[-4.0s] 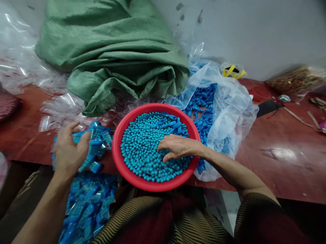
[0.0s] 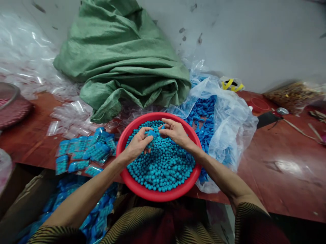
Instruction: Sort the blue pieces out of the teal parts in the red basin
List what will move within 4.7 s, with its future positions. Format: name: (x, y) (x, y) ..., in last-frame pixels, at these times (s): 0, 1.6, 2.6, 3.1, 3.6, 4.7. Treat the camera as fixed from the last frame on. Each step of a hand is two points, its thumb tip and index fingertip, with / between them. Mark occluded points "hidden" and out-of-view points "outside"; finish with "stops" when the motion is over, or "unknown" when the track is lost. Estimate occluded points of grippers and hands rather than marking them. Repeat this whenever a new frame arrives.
clear container of teal beads: hidden hidden (158, 142) (152, 137) (153, 137) (148, 140)
left hand: (156, 136)/(154, 131) (125, 142)/(127, 135) (164, 139)/(159, 142) (156, 134)/(155, 131) (157, 135)/(155, 133) (153, 138)/(151, 135)
right hand: (159, 131)/(156, 121) (178, 163)/(169, 161) (182, 152)/(181, 149) (170, 151)/(169, 149) (173, 143)/(173, 141) (158, 137)/(158, 134)

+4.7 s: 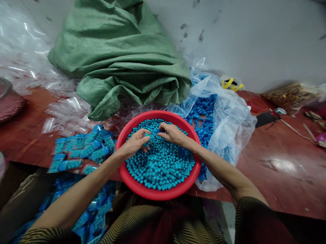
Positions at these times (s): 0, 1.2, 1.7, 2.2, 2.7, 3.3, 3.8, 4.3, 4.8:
blue plastic cap: hidden (154, 135) (154, 132) (146, 134) hidden hidden hidden hidden hidden
clear container of teal beads: hidden hidden hidden hidden hidden (155, 149) (154, 147) (152, 145) (150, 144)
left hand: (153, 137)/(151, 134) (156, 137)/(154, 132) (159, 137)/(159, 127) (153, 138)/(152, 133) (110, 149)/(112, 135) (154, 150)/(154, 147) (158, 146)/(155, 144) (158, 141)/(154, 139) (157, 139)/(154, 138)
right hand: (158, 135)/(158, 133) (161, 135)/(158, 128) (149, 154)/(151, 126) (145, 153)/(143, 130) (154, 160)/(147, 157) (158, 146)/(154, 146) (158, 141)/(152, 140) (162, 128)/(160, 127) (177, 127)/(174, 127)

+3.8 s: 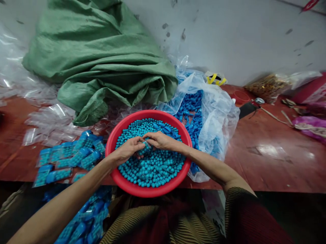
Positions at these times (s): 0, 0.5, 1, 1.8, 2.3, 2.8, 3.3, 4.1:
clear container of teal beads: (145, 147) (142, 145) (140, 145) (141, 140) (136, 139) (144, 137) stops
left hand: (148, 145)/(146, 144) (147, 141)/(145, 139) (146, 139)/(144, 138) (147, 136)/(144, 133) (141, 135)/(140, 133) (146, 138)/(146, 134) (148, 138)/(148, 130) (146, 136)/(147, 127)
right hand: (148, 141)/(143, 140) (152, 127)/(151, 127) (166, 125)/(164, 125) (156, 131)/(155, 131) (158, 146)/(158, 141) (150, 137)/(147, 137) (149, 134)/(147, 134) (150, 136)/(143, 133)

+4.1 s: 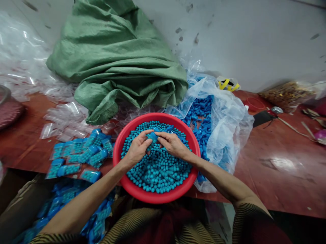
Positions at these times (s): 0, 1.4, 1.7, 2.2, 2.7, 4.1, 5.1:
left hand: (155, 139)/(155, 130) (156, 142)/(155, 135) (155, 141)/(155, 134) (160, 140)/(156, 129) (158, 137)/(156, 132) (90, 170)/(93, 161) (152, 161)/(148, 163)
right hand: (158, 139)/(151, 136) (159, 142)/(152, 141) (159, 141)/(152, 139) (155, 136)/(151, 125) (145, 152)/(146, 123) (159, 161)/(145, 163) (155, 154)/(154, 156)

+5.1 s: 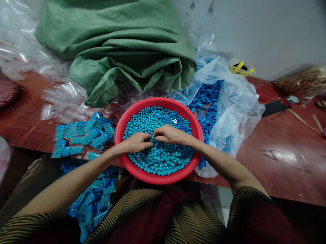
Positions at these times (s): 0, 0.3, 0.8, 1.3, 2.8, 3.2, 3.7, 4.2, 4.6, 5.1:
clear container of teal beads: (152, 140) (146, 137) (138, 122) (145, 124) (145, 123) (149, 120) (147, 124) (150, 122) (149, 124) (147, 125)
left hand: (154, 146)/(149, 148) (150, 134)/(147, 135) (144, 121)/(142, 118) (149, 121)/(147, 118) (151, 124)/(149, 119) (154, 123)/(153, 113) (153, 121)/(151, 116) (154, 123)/(153, 111) (155, 120)/(155, 113) (150, 118)/(150, 113)
right hand: (157, 139)/(155, 141) (155, 163)/(155, 150) (152, 156)/(148, 149) (155, 140)/(151, 134) (158, 123)/(153, 120) (155, 119)/(154, 121) (158, 125)/(152, 122) (147, 130)/(145, 112) (143, 135)/(145, 112) (143, 138)/(142, 111)

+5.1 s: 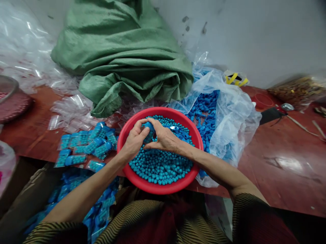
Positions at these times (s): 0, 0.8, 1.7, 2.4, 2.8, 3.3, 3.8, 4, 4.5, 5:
clear container of teal beads: hidden hidden hidden (152, 134) (152, 130) (150, 131) (150, 132) (152, 129) (157, 134) (130, 126)
blue plastic cap: hidden hidden hidden (160, 132) (156, 127) (154, 129) (154, 130) (155, 127) (144, 125) (132, 122)
right hand: (144, 146)/(144, 120) (164, 131)/(164, 125) (166, 129)/(159, 128) (162, 133)/(159, 132) (157, 128)/(157, 131) (158, 132)/(156, 134) (162, 126)/(157, 116) (158, 129)/(152, 121) (153, 141)/(152, 115) (153, 138)/(150, 123)

